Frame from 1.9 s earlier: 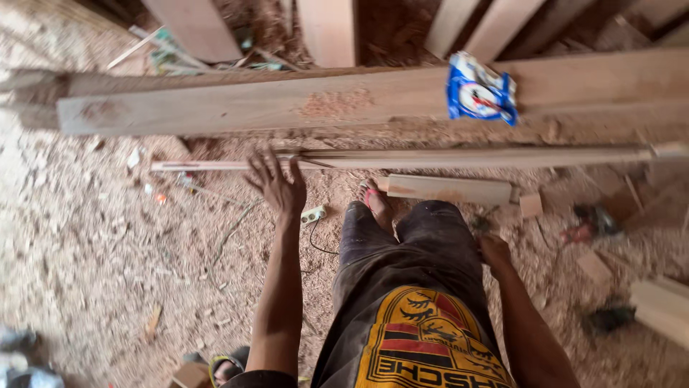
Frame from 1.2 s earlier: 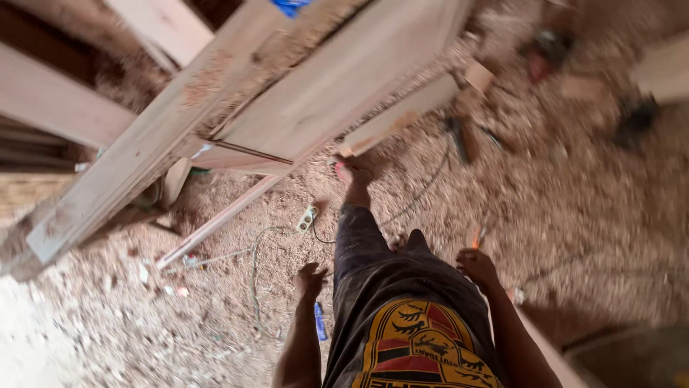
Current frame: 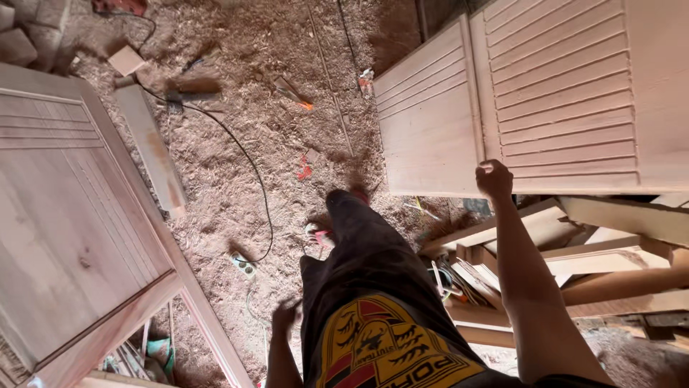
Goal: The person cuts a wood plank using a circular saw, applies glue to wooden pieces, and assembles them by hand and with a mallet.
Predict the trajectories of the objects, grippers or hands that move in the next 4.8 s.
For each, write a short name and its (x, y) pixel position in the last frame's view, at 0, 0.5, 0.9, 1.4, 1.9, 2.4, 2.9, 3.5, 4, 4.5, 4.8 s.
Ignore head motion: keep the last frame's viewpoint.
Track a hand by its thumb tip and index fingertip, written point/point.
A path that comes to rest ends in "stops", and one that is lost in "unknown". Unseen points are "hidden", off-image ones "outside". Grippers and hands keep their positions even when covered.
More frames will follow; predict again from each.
grooved wooden door panel: (428, 121) (541, 203) (557, 253) (521, 286) (393, 269) (375, 261) (352, 330) (301, 317) (272, 329) (185, 325) (185, 334)
left hand: (308, 283)/(303, 278) (256, 296)/(249, 288) (278, 365)/(271, 352) (282, 370)/(277, 355) (289, 381)/(286, 366) outside (259, 365)/(263, 349) (312, 304)/(320, 300) (204, 362)/(225, 344) outside/(188, 379) outside
right hand: (475, 163)/(479, 159) (527, 226)/(596, 230) (527, 288)/(574, 291) (532, 317)/(568, 303) (434, 294)/(447, 271) (389, 262)/(389, 239) (370, 340)/(379, 313) (341, 364)/(341, 342) (368, 318)/(364, 299) (223, 293)/(209, 287) (191, 308)/(188, 301)

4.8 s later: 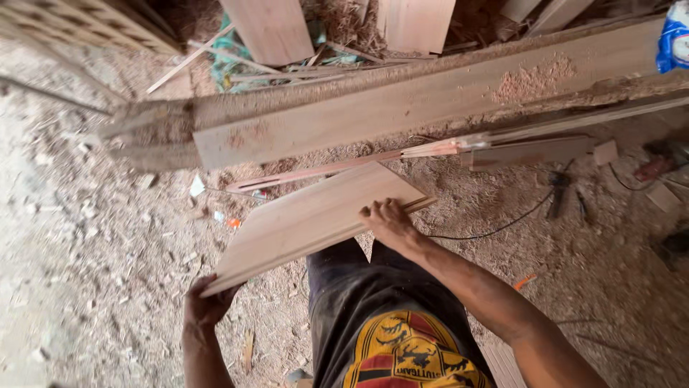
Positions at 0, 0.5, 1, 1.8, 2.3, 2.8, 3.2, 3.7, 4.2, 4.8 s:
partly assembled wooden door: (571, 123) (571, 123) (571, 123) (571, 123) (571, 123) (571, 123) (571, 123) (571, 123) (571, 123) (531, 117)
grooved wooden door panel: (318, 221) (318, 191) (316, 189) (316, 179) (333, 170) (342, 174) (330, 176) (318, 173) (329, 167) (324, 169)
left hand: (213, 275)/(223, 272) (225, 233)/(238, 233) (217, 226)/(232, 228) (224, 204)/(240, 207) (232, 175)/(248, 180) (246, 174)/(256, 176) (234, 183)/(249, 184) (227, 204)/(236, 205) (288, 188)/(286, 193) (281, 181)/(281, 190)
right hand: (375, 216)/(370, 207) (380, 198)/(377, 188) (373, 187)/(374, 184) (396, 172)/(381, 165) (417, 173)/(400, 158) (421, 174)/(408, 155) (414, 176)/(403, 162) (385, 173)/(376, 168) (385, 184)/(371, 172) (382, 188)/(371, 170)

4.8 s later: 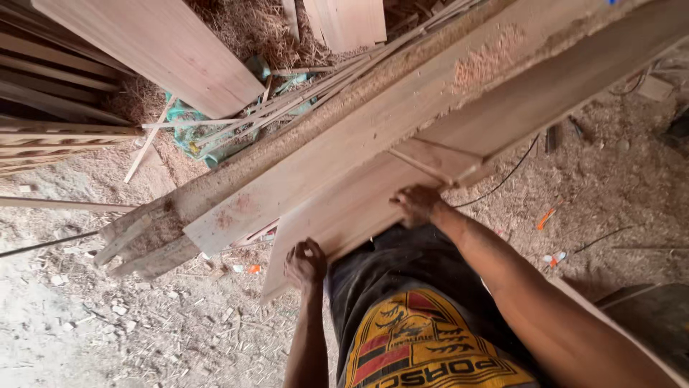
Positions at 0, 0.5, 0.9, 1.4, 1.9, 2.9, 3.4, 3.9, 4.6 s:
partly assembled wooden door: (538, 106) (505, 85) (536, 37) stops
grooved wooden door panel: (344, 216) (329, 205) (302, 143) stops
left hand: (306, 237)/(309, 245) (318, 242)/(299, 224) (329, 259)/(306, 243) (389, 236)/(381, 239) (687, 329)/outside unknown
right hand: (406, 214)/(390, 198) (374, 236)/(366, 225) (460, 250)/(462, 243) (480, 287)/(480, 289) (511, 261)/(509, 254) (580, 134)/(575, 132) (573, 122)/(567, 120) (570, 81)/(573, 89) outside

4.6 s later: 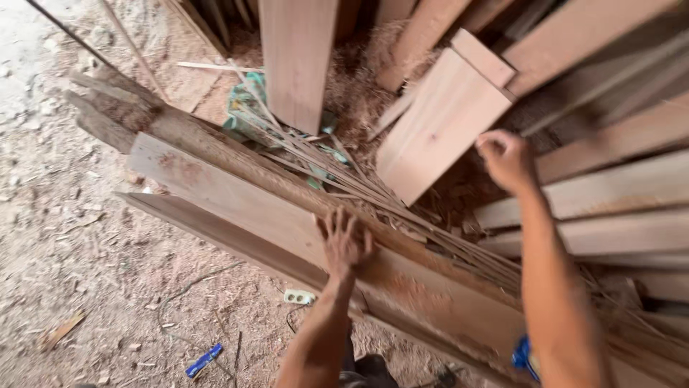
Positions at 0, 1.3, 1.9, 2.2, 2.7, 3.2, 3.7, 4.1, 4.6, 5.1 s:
wide wooden plank with tenons: (444, 119) (428, 183) (460, 348) (456, 365) outside outside outside (266, 369) (190, 387) outside
left hand: (370, 233)/(355, 216) (375, 236)/(361, 221) (461, 283)/(492, 283) (459, 323)/(493, 318) outside outside (231, 370)/(278, 344) (220, 345)/(264, 325) (188, 366)/(210, 337) outside
right hand: (483, 142)/(481, 143) (459, 179)/(475, 187) outside outside outside outside outside outside outside outside

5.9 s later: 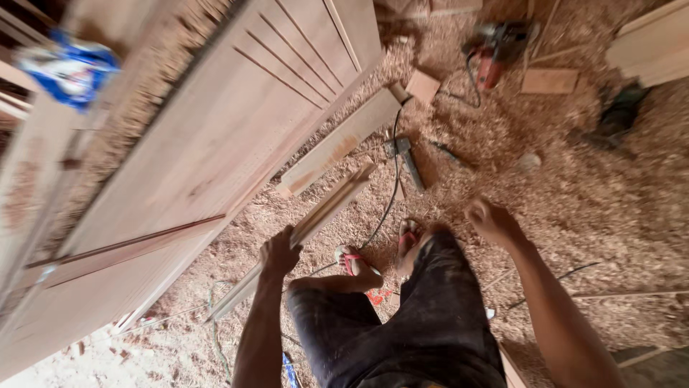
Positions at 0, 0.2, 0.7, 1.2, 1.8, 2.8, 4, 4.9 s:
wide wooden plank with tenons: (293, 239) (308, 228) (305, 222) (306, 222) (330, 199) stops
wooden-handled chisel: (450, 154) (450, 154) (451, 171) (425, 179) (361, 175) (326, 119) (350, 146) (362, 142)
hatchet-style hammer with dark head: (407, 160) (407, 160) (407, 160) (407, 160) (407, 160) (421, 156) (451, 130) (416, 108)
left hand: (300, 243)/(294, 228) (314, 236)/(310, 219) (308, 230)/(305, 219) (317, 227)/(308, 224) (373, 152)/(374, 147) (348, 118)/(351, 120) (377, 148)/(370, 149) (381, 155)/(368, 153)
right hand: (466, 211)/(472, 207) (446, 180)/(450, 176) (449, 181)/(457, 176) (423, 197)/(429, 197) (409, 151)/(410, 164) (428, 184)/(437, 173) (450, 104)/(454, 114) (418, 142)/(421, 127)

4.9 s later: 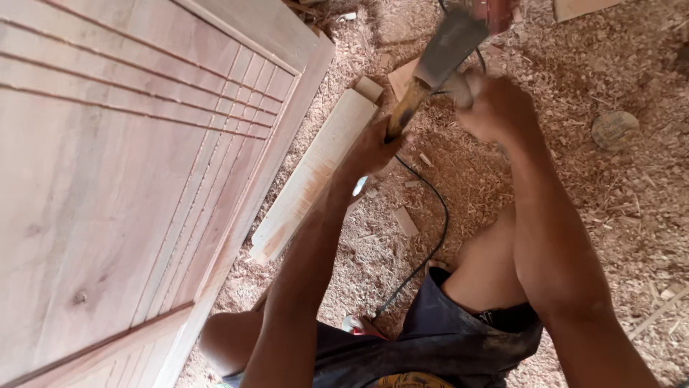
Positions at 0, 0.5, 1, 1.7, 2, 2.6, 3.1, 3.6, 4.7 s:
wide wooden plank with tenons: (258, 302) (258, 302) (258, 302) (319, 246) (276, 203) (332, 236) (349, 224) (319, 256) (319, 256)
wooden-handled chisel: (394, 127) (396, 133) (457, 161) (487, 157) (534, 157) (545, 131) (521, 150) (458, 192) (363, 123)
hatchet-style hammer with dark head: (456, 63) (472, 72) (485, 107) (512, 111) (564, 112) (593, 83) (551, 100) (467, 147) (519, 101)
left hand: (412, 141)/(396, 142) (415, 149)/(406, 140) (433, 143)/(476, 116) (344, 244)/(329, 234) (292, 257)/(280, 257) (301, 248)/(304, 248) (322, 229)/(336, 235) (440, 218)/(469, 207) (382, 109)/(380, 122)
right hand: (463, 112)/(466, 88) (470, 127)/(480, 106) (478, 81)/(458, 90) (513, 91)/(507, 93) (568, 89)/(555, 99) (601, 55)/(595, 59) (565, 54)/(542, 83) (463, 113)/(459, 118) (515, 70)/(508, 70)

